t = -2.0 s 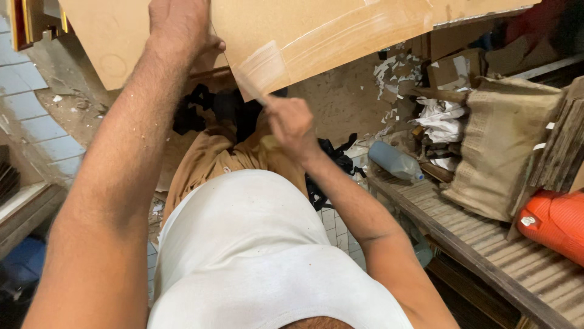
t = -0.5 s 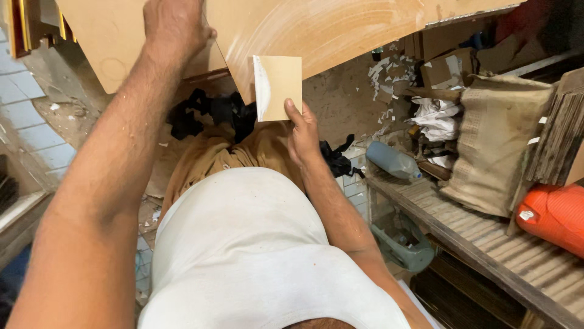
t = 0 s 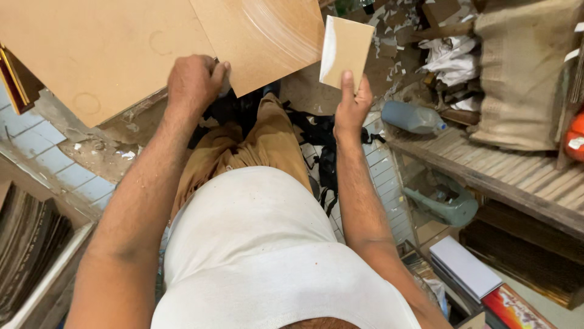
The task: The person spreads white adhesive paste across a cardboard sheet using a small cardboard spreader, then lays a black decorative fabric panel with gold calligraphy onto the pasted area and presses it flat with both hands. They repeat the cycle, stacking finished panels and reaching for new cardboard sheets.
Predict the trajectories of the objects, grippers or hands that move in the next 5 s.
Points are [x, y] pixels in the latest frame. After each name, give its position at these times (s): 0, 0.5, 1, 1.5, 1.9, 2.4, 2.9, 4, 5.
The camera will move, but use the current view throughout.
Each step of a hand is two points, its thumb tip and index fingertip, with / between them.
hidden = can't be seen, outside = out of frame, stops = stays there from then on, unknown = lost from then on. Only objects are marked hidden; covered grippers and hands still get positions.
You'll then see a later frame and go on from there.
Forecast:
small cardboard spreader: [347, 53] [259, 118] [257, 67] [302, 69] [378, 25] outside [297, 44] outside outside
rectangular cardboard sheet: [260, 32] [257, 25] outside outside [238, 13] outside [228, 3] [222, 8] [184, 7]
left hand: [224, 63]/[213, 75] [219, 40]/outside [208, 34]/outside [212, 35]/outside [220, 67]/[146, 16] [224, 79]/[147, 20] [224, 82]/[145, 20] [195, 48]/[120, 30] outside
right hand: [346, 73]/[344, 64] [282, 118]/[273, 106] [272, 76]/[269, 72] [312, 87]/[309, 82] [388, 37]/[380, 29] [352, 10]/outside [330, 29]/[323, 24] outside outside

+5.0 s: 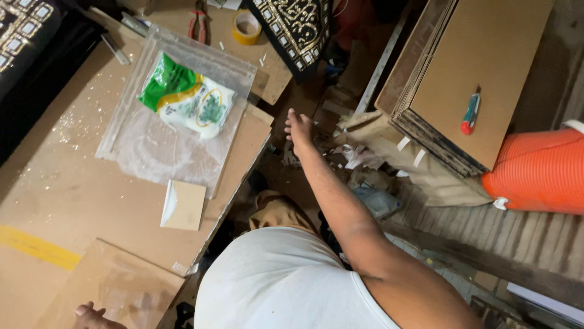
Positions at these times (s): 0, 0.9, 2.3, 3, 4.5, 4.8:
black fabric panel with gold calligraphy: [294, 26] outside outside outside outside outside
left hand: [89, 299]/[92, 309] [103, 267]/[111, 270] outside outside outside outside
right hand: [287, 105]/[285, 114] [344, 22]/[340, 12] outside outside [98, 240]/[102, 232] [96, 240]/[96, 232]

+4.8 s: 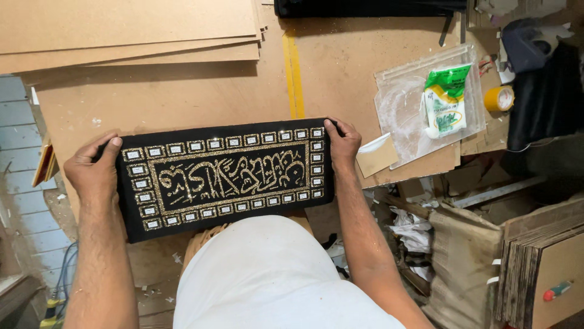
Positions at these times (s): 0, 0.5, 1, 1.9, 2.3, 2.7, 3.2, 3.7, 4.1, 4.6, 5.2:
black fabric panel with gold calligraphy: [228, 175] [227, 176] [233, 174] [226, 178] [219, 165] [226, 161] [239, 156] [236, 160] [235, 162] [226, 158] [227, 151]
left hand: [119, 142]/[112, 134] [117, 140]/[110, 135] [119, 135]/[115, 133] [120, 172]/[120, 173] [115, 168]/[109, 160] [109, 160]/[95, 145] [75, 149]/[95, 135] [76, 148]/[109, 135] [81, 162]/[113, 131] [169, 165]/[132, 141] [191, 154]/[145, 127]
right hand: [327, 122]/[330, 117] [330, 122]/[333, 116] [331, 122]/[332, 120] [329, 149]/[329, 149] [339, 145]/[334, 147] [358, 142]/[346, 138] [349, 137]/[335, 136] [356, 130]/[336, 130] [353, 133]/[342, 132] [304, 154]/[324, 130] [267, 158]/[295, 120]

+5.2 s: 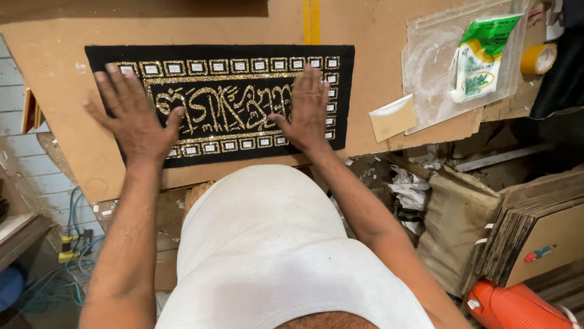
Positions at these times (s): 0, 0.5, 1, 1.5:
left hand: [187, 107]/[134, 73] [189, 100]/[146, 59] [242, 128]/[212, 87] [189, 147]/[146, 115]
right hand: [270, 114]/[302, 73] [305, 87]/[341, 48] [255, 127]/[278, 81] [300, 133]/[332, 98]

